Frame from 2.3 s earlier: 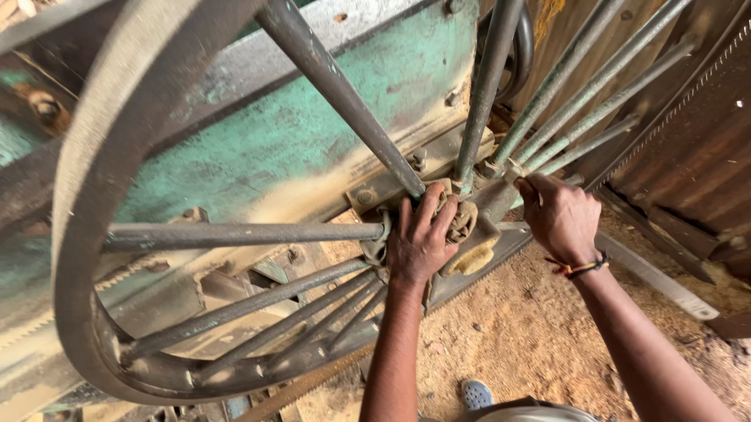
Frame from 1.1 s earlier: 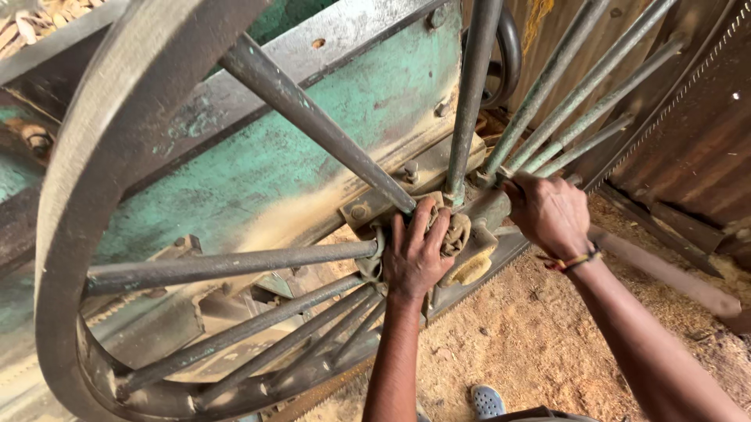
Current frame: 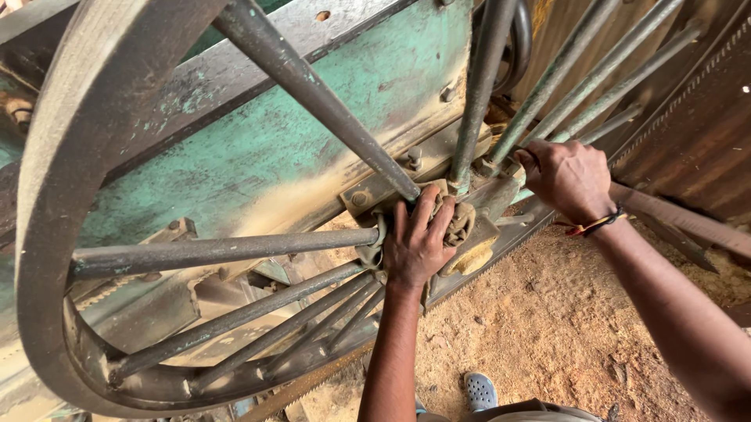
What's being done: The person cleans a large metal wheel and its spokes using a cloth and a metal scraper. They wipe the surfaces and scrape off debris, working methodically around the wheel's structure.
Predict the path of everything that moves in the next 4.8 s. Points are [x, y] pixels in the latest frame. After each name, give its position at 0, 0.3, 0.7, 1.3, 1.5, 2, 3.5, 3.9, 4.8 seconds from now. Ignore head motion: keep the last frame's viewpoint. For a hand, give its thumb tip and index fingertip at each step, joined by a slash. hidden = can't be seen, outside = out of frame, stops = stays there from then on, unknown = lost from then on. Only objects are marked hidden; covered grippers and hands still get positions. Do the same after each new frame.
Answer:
flat metal scraper blade: [640, 203] [638, 189] [627, 185] [644, 206] [643, 206] [628, 236] [620, 230] [626, 227] [623, 239]
right hand: [526, 151]/[532, 160] [521, 153]/[533, 161] [513, 155]/[526, 168] [524, 165]/[538, 175] [524, 162]/[520, 166] [520, 168]/[524, 186] [504, 158]/[508, 166] [515, 159]/[523, 173] [520, 169]/[534, 191]

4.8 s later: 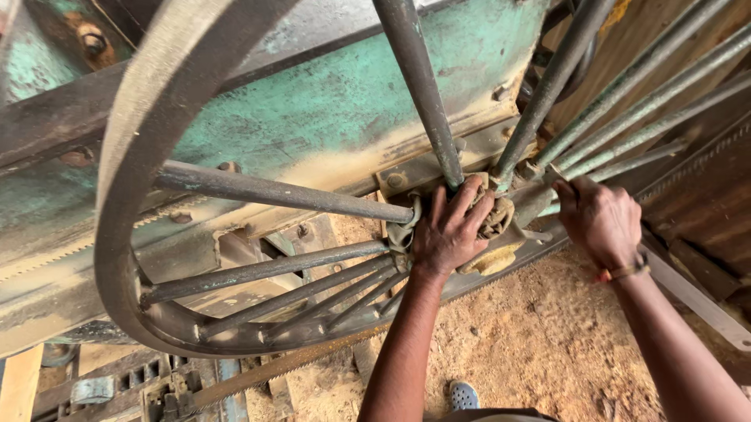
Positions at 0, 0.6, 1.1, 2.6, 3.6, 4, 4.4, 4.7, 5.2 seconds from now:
flat metal scraper blade: [655, 265] [662, 252] [658, 253] [641, 270] [645, 273] [646, 267] [634, 276] [640, 289] [636, 281]
brown cloth rag: [490, 215] [490, 215] [491, 213] [485, 216] [482, 218] [481, 216] [475, 225] [479, 221] [479, 218]
right hand: [561, 181]/[570, 205] [561, 171]/[553, 178] [557, 169]/[558, 187] [566, 191]/[567, 212] [560, 192]/[561, 215] [562, 187]/[571, 212] [556, 189]/[555, 213] [561, 191]/[562, 219] [561, 190]/[562, 214]

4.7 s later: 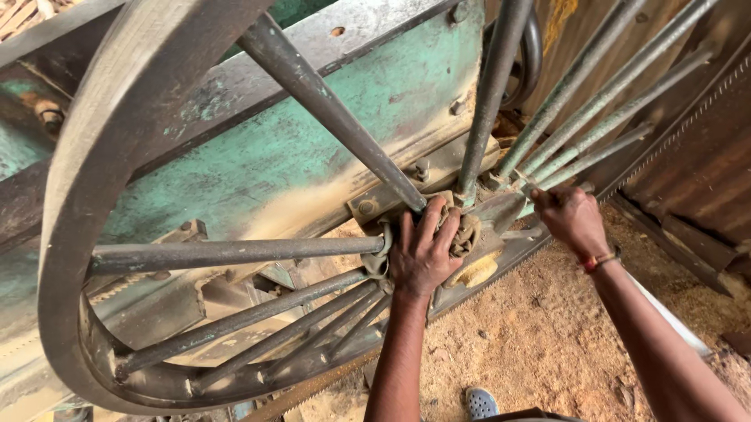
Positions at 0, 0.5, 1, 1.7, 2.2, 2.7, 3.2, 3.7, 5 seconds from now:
flat metal scraper blade: [628, 277] [622, 270] [627, 263] [660, 226] [633, 198] [632, 186] [642, 162] [625, 169] [598, 107]
brown cloth rag: [455, 231] [455, 229] [456, 232] [452, 231] [448, 217] [470, 214] [476, 213] stops
left hand: [458, 254]/[454, 211] [457, 255]/[453, 208] [457, 255]/[453, 211] [459, 256]/[452, 210] [479, 211]/[458, 208] [464, 192]/[448, 178] [475, 197]/[456, 181] stops
right hand: [536, 188]/[542, 214] [536, 187]/[542, 210] [534, 189]/[542, 211] [546, 184]/[553, 195] [520, 167]/[515, 176] [517, 166]/[513, 179] [527, 166]/[524, 172] [520, 167]/[522, 175] [523, 158]/[498, 131]

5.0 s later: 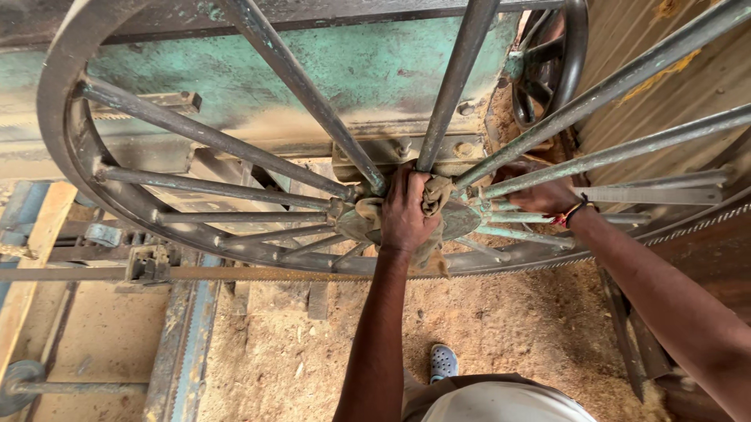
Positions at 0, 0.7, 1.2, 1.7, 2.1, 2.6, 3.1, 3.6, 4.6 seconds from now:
flat metal scraper blade: [604, 195] [607, 194] [600, 199] [596, 199] [598, 195] [590, 200] [584, 180] [583, 173] [606, 172]
right hand: [514, 203]/[509, 169] [501, 195]/[494, 165] [499, 199]/[500, 170] [496, 203]/[490, 169] [499, 205]/[491, 170] [495, 187]/[492, 161] [497, 193]/[486, 162] [499, 186]/[486, 159] [515, 187]/[505, 158]

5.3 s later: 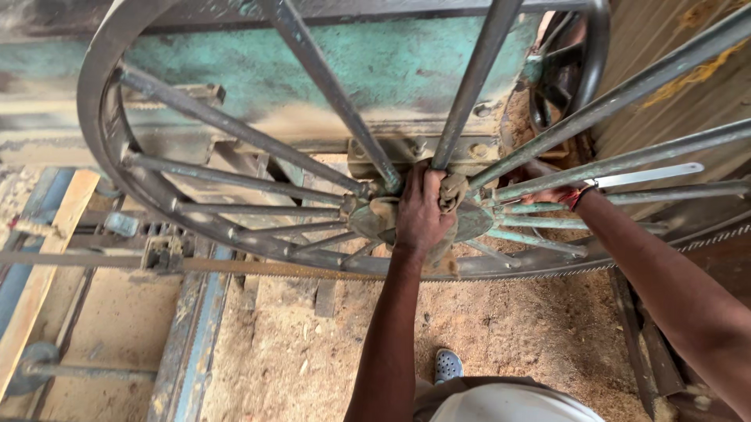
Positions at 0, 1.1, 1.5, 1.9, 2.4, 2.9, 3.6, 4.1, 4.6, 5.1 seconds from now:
flat metal scraper blade: [604, 182] [620, 241] [620, 218] [613, 222] [603, 245] [558, 277] [547, 294] [504, 286] [490, 291] [501, 301]
right hand: [513, 183]/[506, 172] [513, 245]/[508, 204] [505, 196]/[503, 183] [494, 203]/[518, 205] [493, 198]/[520, 211] [526, 199]/[530, 171] [541, 200]/[526, 191] [498, 222]/[507, 188] [479, 214]/[493, 190] [478, 224]/[483, 196]

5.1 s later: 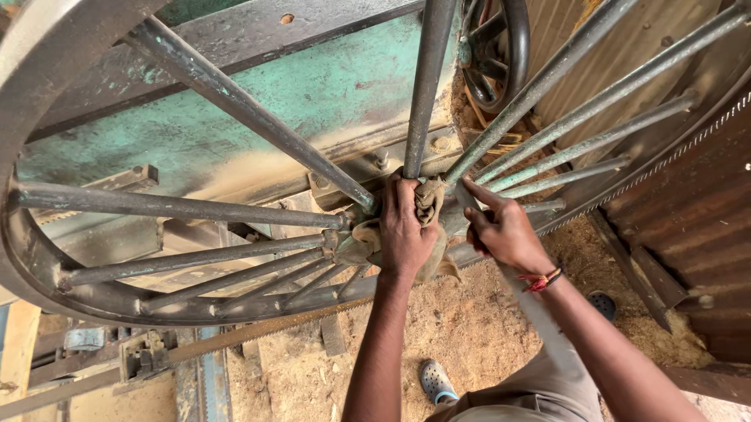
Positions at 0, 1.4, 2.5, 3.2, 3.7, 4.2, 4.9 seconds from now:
flat metal scraper blade: [519, 284] [512, 292] [511, 292] [391, 293] [386, 276] [390, 241] [394, 218]
brown cloth rag: [425, 223] [410, 270] [401, 312] [419, 319] [422, 327] [543, 162] [533, 134]
left hand: [431, 205]/[418, 187] [418, 254]/[406, 241] [378, 268]/[380, 259] [372, 261]/[388, 247] [374, 251]/[377, 252] [389, 262]/[387, 248] [403, 230]/[412, 246]
right hand: [470, 213]/[465, 184] [459, 209]/[431, 180] [453, 227]/[442, 194] [386, 227]/[375, 223] [418, 312]/[413, 286] [547, 151]/[554, 159] [547, 96]/[565, 83]

